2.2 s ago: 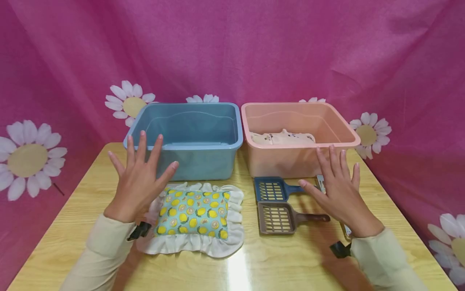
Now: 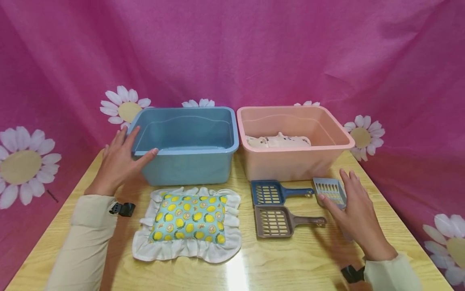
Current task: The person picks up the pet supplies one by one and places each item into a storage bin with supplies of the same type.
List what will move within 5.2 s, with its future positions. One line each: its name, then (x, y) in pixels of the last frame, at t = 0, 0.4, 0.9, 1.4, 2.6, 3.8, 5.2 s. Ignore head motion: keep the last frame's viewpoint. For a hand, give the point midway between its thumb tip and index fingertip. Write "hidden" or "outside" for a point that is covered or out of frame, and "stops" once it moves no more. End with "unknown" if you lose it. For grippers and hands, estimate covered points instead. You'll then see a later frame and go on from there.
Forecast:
right hand: (329, 181) (335, 186) (343, 193) (342, 198) (341, 203) (340, 205) (337, 217)

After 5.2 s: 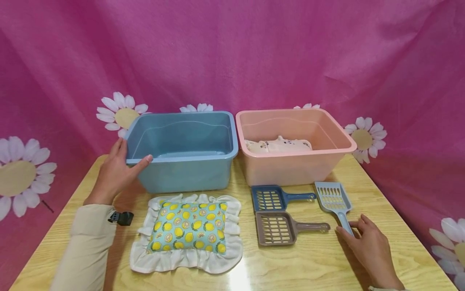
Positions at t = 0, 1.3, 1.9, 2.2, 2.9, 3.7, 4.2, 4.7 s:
light blue litter scoop: (336, 204) (336, 202) (339, 204) (341, 202) (347, 195) (350, 193) (349, 191) (350, 187)
right hand: (340, 222) (351, 218) (354, 217) (356, 215) (361, 212) (364, 210) stops

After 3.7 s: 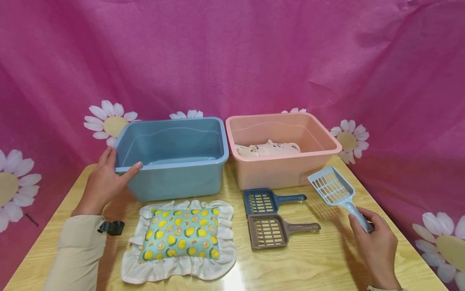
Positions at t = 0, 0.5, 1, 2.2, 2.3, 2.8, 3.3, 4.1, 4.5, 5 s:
light blue litter scoop: (337, 192) (336, 190) (337, 186) (331, 176) (330, 175) (324, 168) (317, 163) (304, 155) (294, 148) (286, 143)
right hand: (351, 209) (352, 207) (352, 206) (347, 195) (346, 194) (339, 188) (332, 182) (322, 172) (314, 165) (306, 158)

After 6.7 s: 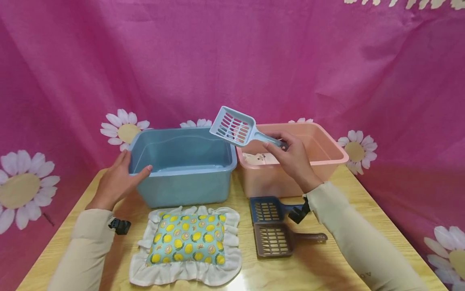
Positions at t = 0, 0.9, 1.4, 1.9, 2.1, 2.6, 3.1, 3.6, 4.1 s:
light blue litter scoop: (241, 129) (222, 131) (213, 132) (215, 125) (216, 124) (206, 128) (204, 132) (200, 134) (200, 137)
right hand: (267, 140) (246, 137) (239, 136) (239, 131) (240, 130) (231, 132) (229, 134) (226, 137) (224, 138)

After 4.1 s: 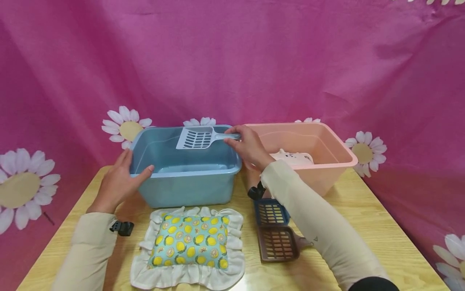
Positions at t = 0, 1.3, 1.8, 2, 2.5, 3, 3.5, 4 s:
light blue litter scoop: (203, 137) (198, 144) (196, 147) (196, 150) (194, 154) (192, 156) (193, 166) (193, 166)
right hand: (228, 138) (221, 142) (218, 143) (218, 145) (214, 147) stops

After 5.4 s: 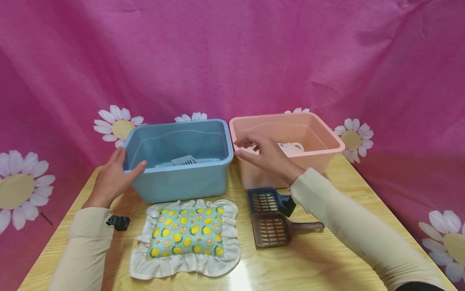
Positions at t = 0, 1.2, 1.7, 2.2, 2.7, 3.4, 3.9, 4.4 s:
right hand: (238, 148) (269, 175) (276, 182) (282, 191) (288, 199) (292, 215) (293, 221) (294, 223)

